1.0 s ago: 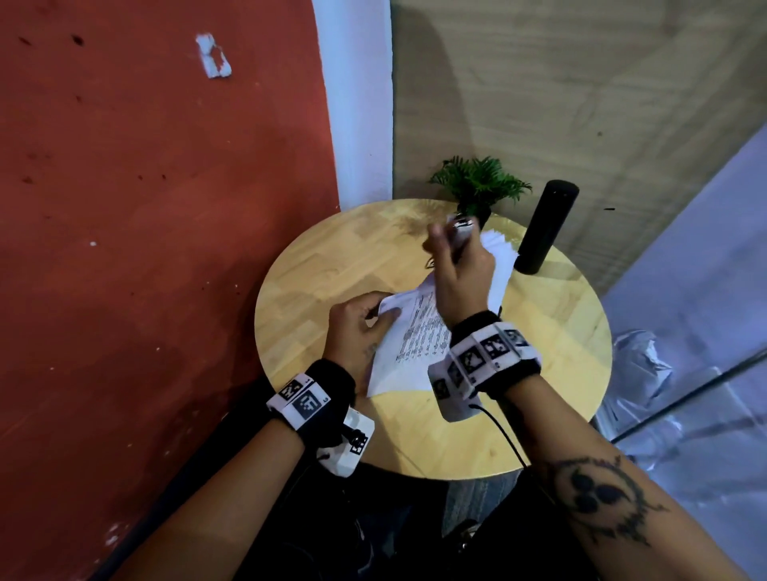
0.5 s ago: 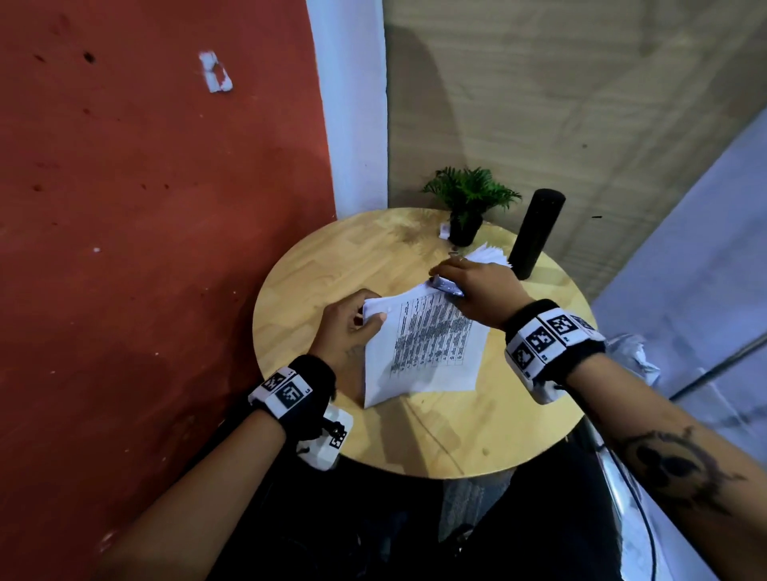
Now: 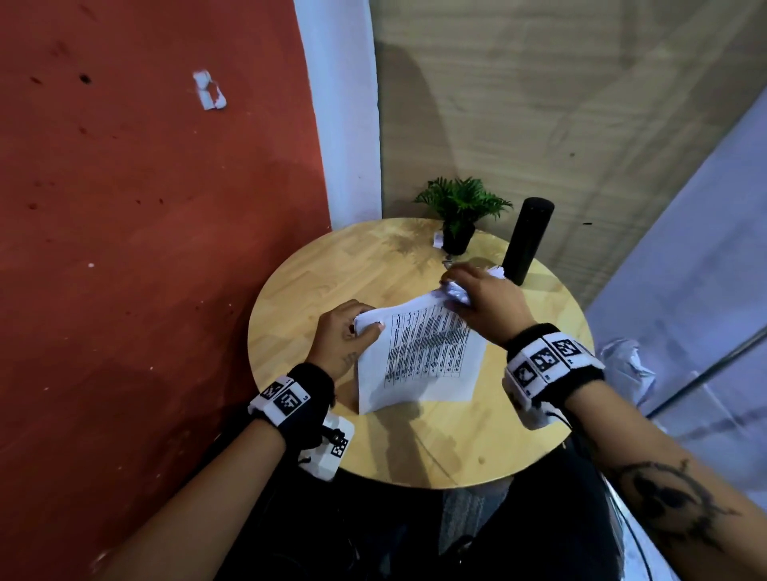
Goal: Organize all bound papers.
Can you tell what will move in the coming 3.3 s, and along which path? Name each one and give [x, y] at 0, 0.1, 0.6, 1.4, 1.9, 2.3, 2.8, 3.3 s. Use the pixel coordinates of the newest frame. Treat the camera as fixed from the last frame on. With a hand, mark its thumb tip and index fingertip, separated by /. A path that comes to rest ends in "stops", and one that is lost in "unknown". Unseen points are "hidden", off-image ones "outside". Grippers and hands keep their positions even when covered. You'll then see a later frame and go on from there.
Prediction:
stack of printed papers: [424, 345] [423, 345] [425, 337] [406, 381] [406, 366] stops
metal stapler: [458, 291] [491, 288] [496, 337] [462, 356] [478, 366] [414, 365] [410, 344] [410, 343]
left hand: [385, 320]/[378, 322] [384, 320]/[378, 321] [373, 316]/[375, 315] [366, 326]/[353, 327] [363, 343]/[349, 329] [372, 370]/[370, 344] [374, 370]/[371, 344] [359, 391]/[350, 370]
right hand: [447, 301]/[446, 280] [465, 301]/[473, 267] [470, 336]/[476, 322] [448, 354]/[455, 355] [477, 345]/[476, 349] [406, 363]/[413, 358] [394, 340]/[421, 326] [445, 409]/[449, 417]

